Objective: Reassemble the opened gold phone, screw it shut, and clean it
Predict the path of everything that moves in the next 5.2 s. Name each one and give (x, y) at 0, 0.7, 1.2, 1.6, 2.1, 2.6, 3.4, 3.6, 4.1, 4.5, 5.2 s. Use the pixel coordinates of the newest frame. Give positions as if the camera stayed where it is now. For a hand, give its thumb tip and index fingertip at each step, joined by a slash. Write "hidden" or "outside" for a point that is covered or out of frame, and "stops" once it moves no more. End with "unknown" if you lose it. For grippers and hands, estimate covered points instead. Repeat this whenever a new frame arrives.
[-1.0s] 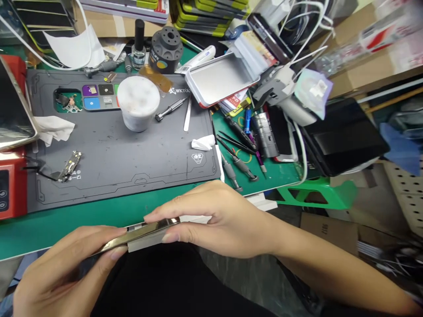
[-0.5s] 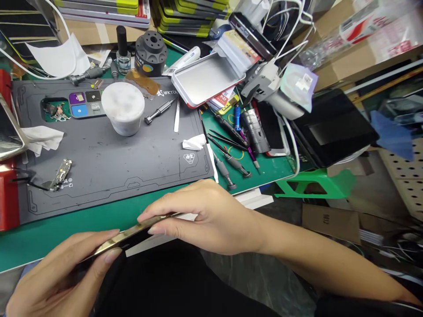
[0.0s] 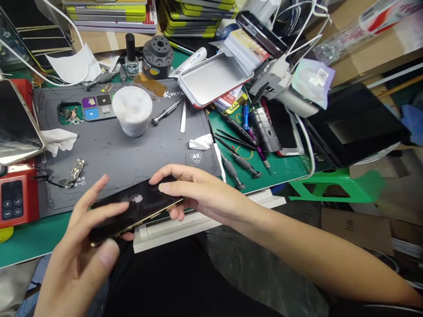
gold phone: (135, 208) (132, 198) (149, 193) (157, 189) (144, 189) (137, 199) (135, 206) (136, 198) (136, 198) (123, 188) (140, 208)
right hand: (158, 189)/(152, 185) (133, 235)/(158, 178) (152, 198)/(143, 189) (159, 193)/(149, 189) (154, 190)/(149, 184) (153, 184)/(139, 155) (143, 202)/(147, 195) (145, 188)/(150, 183) (140, 171)/(144, 168) (135, 191)/(142, 145) (158, 150)/(141, 155)

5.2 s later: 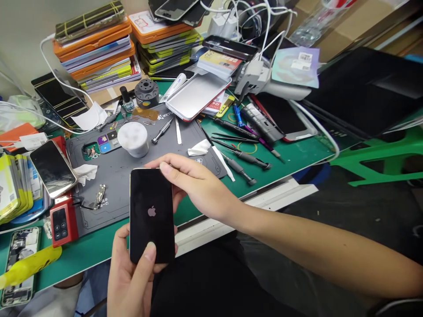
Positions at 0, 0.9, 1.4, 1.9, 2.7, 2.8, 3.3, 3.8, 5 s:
gold phone: (152, 216) hidden hidden hidden (129, 225) (128, 226) (129, 229) (130, 225) (126, 218)
white round plastic tub: (133, 139) (126, 146) (142, 116) stops
right hand: (156, 167)/(145, 174) (123, 162)/(119, 124) (140, 125)/(137, 98) (117, 133)/(119, 136) (115, 141)/(116, 140) (112, 141)/(115, 140) (116, 141)/(116, 141) (132, 168)/(134, 171) (135, 141)/(135, 143)

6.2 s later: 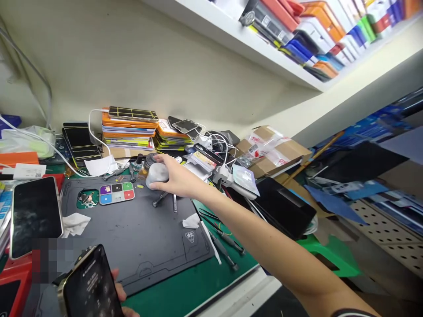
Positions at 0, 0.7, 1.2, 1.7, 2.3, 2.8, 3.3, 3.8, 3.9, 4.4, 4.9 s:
gold phone: hidden hidden hidden outside outside (146, 305) outside outside outside outside (128, 314)
gray precision screwdriver: hidden hidden hidden (128, 167) (173, 241) (184, 248) (179, 221) (170, 204) (166, 205) (151, 209) (149, 231)
right hand: (151, 186)/(153, 158) (142, 170)/(135, 172) (138, 176)/(129, 179) (126, 171)/(125, 167) (156, 244)/(165, 247) (170, 254)/(180, 267) (165, 212)/(159, 231) (156, 212)/(162, 198) (151, 213)/(160, 197) (139, 213)/(151, 205) (145, 219)/(154, 221)

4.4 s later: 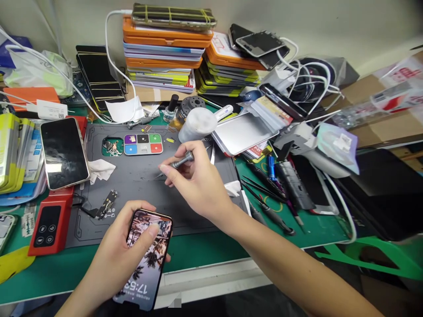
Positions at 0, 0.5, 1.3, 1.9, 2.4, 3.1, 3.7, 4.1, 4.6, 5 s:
gold phone: (143, 260) (146, 257) (149, 245) (150, 249) (149, 247) (148, 248) (143, 250) (142, 247) (143, 246) (146, 240)
gray precision screwdriver: (178, 164) (173, 189) (180, 181) (177, 185) (175, 193) (173, 196) (183, 138) (163, 131) (165, 131) (192, 159)
left hand: (165, 220)/(152, 212) (158, 223)/(142, 202) (163, 220)/(145, 202) (168, 227)/(141, 198) (166, 228)/(142, 199) (164, 230)/(140, 204) (161, 220)/(141, 209) (159, 220)/(141, 208) (159, 217)/(142, 207) (167, 207)/(142, 180)
right hand: (161, 167)/(178, 159) (170, 175)/(179, 178) (177, 173)/(185, 176) (173, 173)/(182, 179) (171, 179)/(180, 187) (169, 183)/(179, 190) (168, 143)/(184, 137) (155, 136)/(164, 130) (156, 135)/(169, 130) (181, 158)/(202, 156)

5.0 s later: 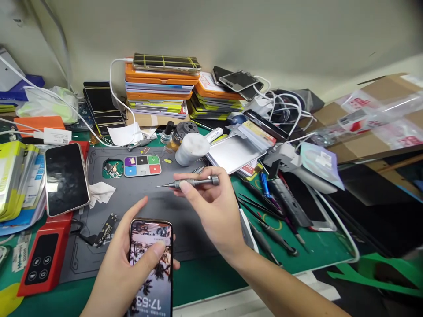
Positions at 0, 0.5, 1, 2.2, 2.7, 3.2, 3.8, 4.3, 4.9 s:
gold phone: (150, 271) (157, 273) (157, 274) (155, 278) (156, 279) (165, 284) (167, 280) stops
gray precision screwdriver: (192, 183) (187, 199) (197, 201) (194, 204) (201, 205) (210, 208) (210, 207) (209, 208) (211, 211)
left hand: (170, 233)/(144, 203) (177, 237)/(147, 202) (178, 237)/(149, 202) (176, 246)/(153, 206) (175, 247)/(153, 204) (188, 260)/(167, 220) (187, 257)/(167, 226) (187, 259)/(169, 234) (187, 259)/(169, 237)
right hand: (182, 182)/(201, 180) (177, 201)/(195, 199) (187, 203)/(207, 201) (186, 204)/(205, 204) (194, 203)/(212, 203) (199, 200)/(216, 193) (199, 201)/(215, 194) (198, 204)/(213, 197) (201, 203)/(216, 198)

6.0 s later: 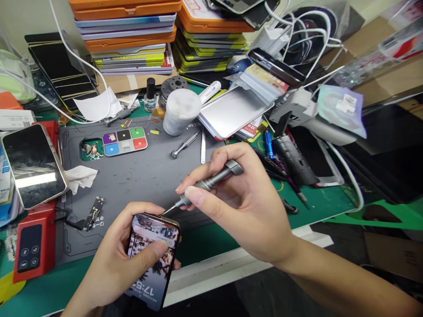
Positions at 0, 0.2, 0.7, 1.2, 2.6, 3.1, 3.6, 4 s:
gold phone: (151, 261) (151, 261) (145, 242) (147, 231) (147, 233) (147, 233) (149, 235) (149, 236)
gray precision screwdriver: (204, 187) (210, 187) (189, 183) (187, 160) (192, 162) (192, 161) (186, 162) (184, 162)
left hand: (170, 237)/(156, 215) (171, 237)/(155, 214) (165, 209)/(144, 191) (170, 202)/(150, 189) (169, 210)/(148, 187) (169, 211)/(149, 192) (170, 215)/(152, 194) (169, 216)/(152, 196)
right hand: (183, 189)/(213, 175) (188, 185)/(220, 172) (175, 163)/(182, 161) (177, 162)/(193, 151) (181, 159)/(199, 151) (179, 157)/(196, 148) (170, 163)/(184, 148) (168, 166)/(183, 147)

